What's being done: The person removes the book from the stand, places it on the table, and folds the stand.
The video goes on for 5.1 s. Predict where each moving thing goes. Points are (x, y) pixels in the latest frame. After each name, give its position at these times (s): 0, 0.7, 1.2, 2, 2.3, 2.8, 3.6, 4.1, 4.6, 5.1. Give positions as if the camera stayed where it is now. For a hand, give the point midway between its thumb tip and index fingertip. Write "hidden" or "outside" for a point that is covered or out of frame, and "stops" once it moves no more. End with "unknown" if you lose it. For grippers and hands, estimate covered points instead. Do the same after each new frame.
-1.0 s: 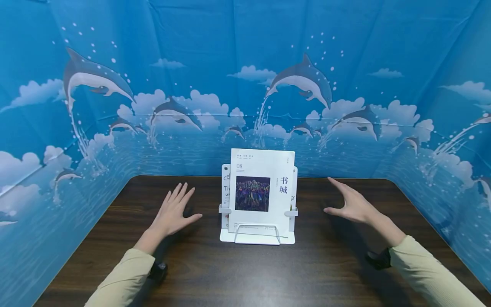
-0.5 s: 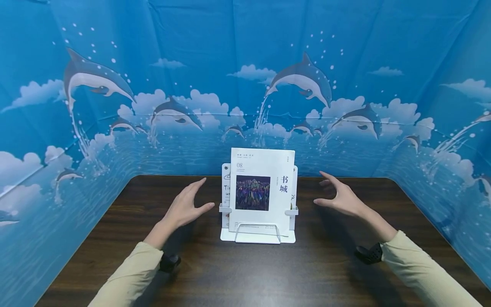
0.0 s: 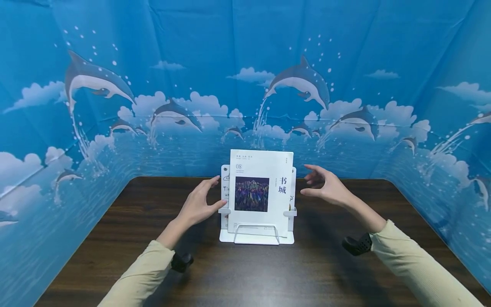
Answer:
white paperback book: (260, 193) (260, 193) (260, 192) (260, 193) (261, 194) (260, 193) (260, 194) (258, 194) (257, 188) (258, 176)
left hand: (217, 189) (222, 186) (226, 185) (226, 186) (225, 186) (225, 188) (223, 190) (222, 190) (221, 184) (221, 173)
right hand: (298, 177) (290, 170) (286, 167) (287, 168) (287, 171) (286, 184) (284, 187) (283, 186) (283, 179) (284, 168)

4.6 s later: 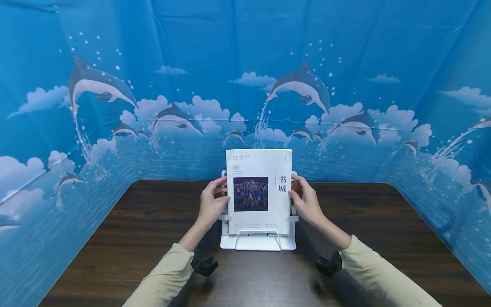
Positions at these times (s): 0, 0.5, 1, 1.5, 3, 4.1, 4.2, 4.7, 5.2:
white paperback book: (259, 192) (260, 180) (262, 172) (269, 174) (335, 213) (354, 232) (354, 233) (354, 237) (356, 239)
left hand: (222, 187) (223, 176) (223, 169) (230, 170) (295, 200) (314, 223) (315, 224) (316, 229) (317, 233)
right hand: (284, 183) (286, 172) (288, 165) (296, 164) (354, 197) (368, 218) (368, 218) (368, 220) (371, 225)

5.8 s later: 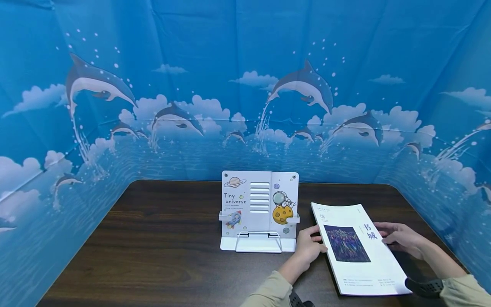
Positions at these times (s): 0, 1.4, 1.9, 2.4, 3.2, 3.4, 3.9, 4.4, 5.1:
left hand: (319, 238) (316, 240) (317, 235) (325, 231) (299, 208) (283, 204) (229, 196) (211, 199) (218, 202)
right hand: (374, 234) (372, 234) (371, 225) (361, 217) (333, 207) (326, 206) (311, 208) (298, 206) (292, 206)

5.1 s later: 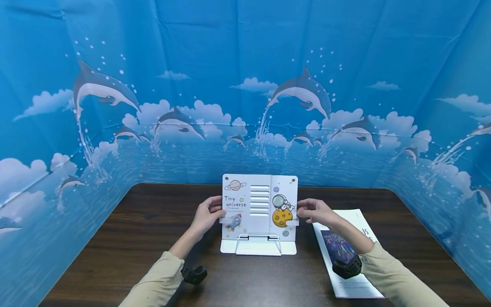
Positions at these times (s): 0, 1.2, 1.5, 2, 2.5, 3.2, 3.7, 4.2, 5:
left hand: (218, 204) (217, 205) (217, 205) (217, 204) (218, 208) (220, 215) (223, 219) stops
right hand: (291, 208) (289, 207) (289, 207) (289, 207) (290, 204) (290, 200) (288, 195) (285, 192) (285, 189)

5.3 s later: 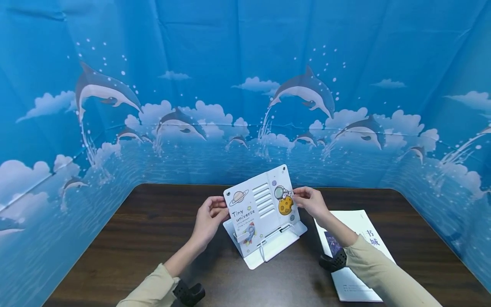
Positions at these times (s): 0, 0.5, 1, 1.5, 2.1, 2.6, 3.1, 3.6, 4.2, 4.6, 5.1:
left hand: (221, 205) (223, 194) (223, 195) (223, 195) (223, 195) (222, 198) (227, 206) (232, 212) (237, 219) (240, 222) (245, 225)
right hand: (288, 195) (278, 230) (273, 237) (270, 234) (270, 233) (271, 232) (274, 231) (276, 229) (277, 227) stops

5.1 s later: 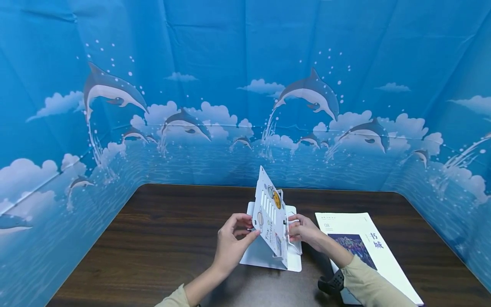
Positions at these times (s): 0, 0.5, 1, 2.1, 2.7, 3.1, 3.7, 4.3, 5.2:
white folding book stand with space cartoons: (270, 223) (271, 224) (272, 223) (271, 226) (270, 226) (271, 226) (274, 228) (280, 230) (282, 229)
left hand: (250, 225) (251, 226) (253, 226) (248, 236) (248, 236) (248, 238) (250, 238) stops
right hand: (282, 226) (283, 226) (283, 226) (254, 219) (255, 221) (256, 221) (265, 222) (281, 220) (287, 220)

